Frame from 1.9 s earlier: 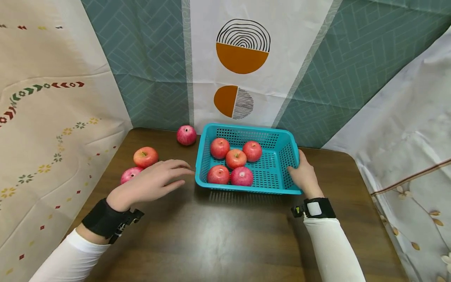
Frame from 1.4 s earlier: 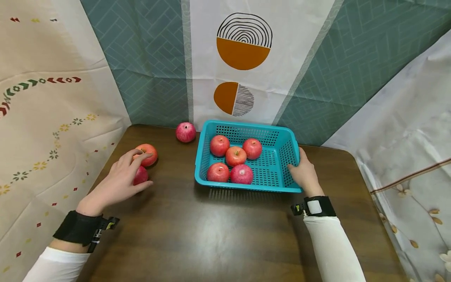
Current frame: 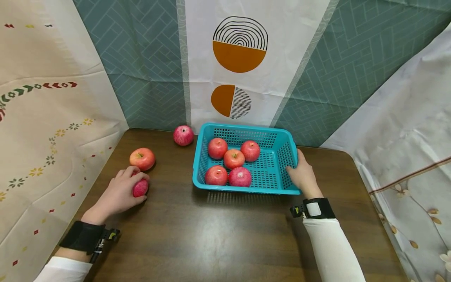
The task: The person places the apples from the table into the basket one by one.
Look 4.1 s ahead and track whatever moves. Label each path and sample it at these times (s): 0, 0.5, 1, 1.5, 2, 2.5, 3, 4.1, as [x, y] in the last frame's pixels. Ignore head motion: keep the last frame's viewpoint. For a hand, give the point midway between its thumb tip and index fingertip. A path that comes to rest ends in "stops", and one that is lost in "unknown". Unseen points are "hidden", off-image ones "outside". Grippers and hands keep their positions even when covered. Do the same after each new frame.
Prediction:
pinkish-red apple: [137, 186] [137, 187] [142, 185] [157, 175] [202, 166] [245, 169] [259, 170] [268, 174]
left hand: [144, 190] [145, 190] [148, 187] [163, 175] [208, 164] [253, 174] [268, 177] [277, 181]

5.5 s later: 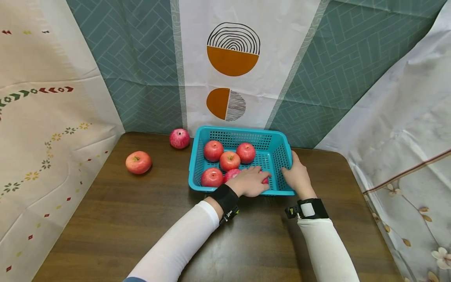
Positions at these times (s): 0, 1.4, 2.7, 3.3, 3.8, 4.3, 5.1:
left hand: [268, 181] [269, 179] [256, 179] [206, 188] [153, 164] [146, 157] [145, 160]

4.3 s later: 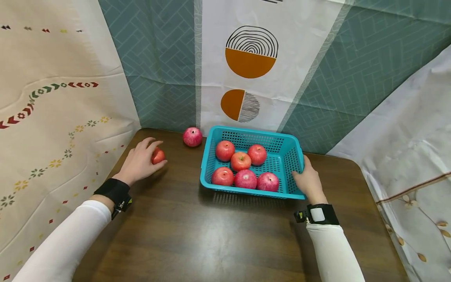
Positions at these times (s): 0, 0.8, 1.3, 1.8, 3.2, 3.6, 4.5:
orange-red apple: [154, 157] [153, 156] [153, 156] [154, 156] [201, 145] [226, 154] [270, 157]
left hand: [161, 152] [160, 156] [161, 156] [161, 156] [209, 146] [234, 156] [278, 160]

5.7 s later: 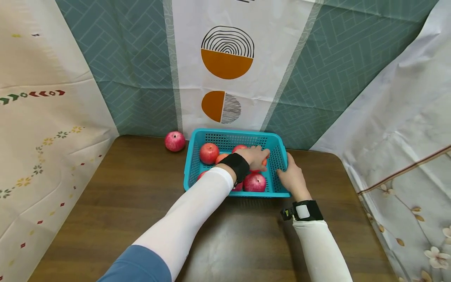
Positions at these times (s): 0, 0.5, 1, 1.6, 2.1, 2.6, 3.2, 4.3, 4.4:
left hand: [266, 164] [269, 163] [264, 160] [260, 162] [257, 162] [245, 157] [238, 152] [164, 137] [165, 139]

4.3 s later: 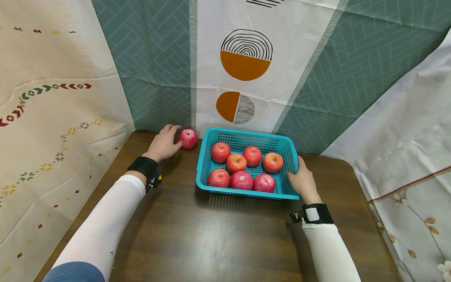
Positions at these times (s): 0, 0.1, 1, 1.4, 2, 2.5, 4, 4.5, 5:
pinkish-red apple: [188, 139] [188, 139] [189, 138] [188, 142] [183, 148] [186, 128] [259, 164] [260, 171] [259, 173]
left hand: [179, 134] [179, 136] [190, 137] [191, 142] [186, 149] [189, 129] [261, 165] stops

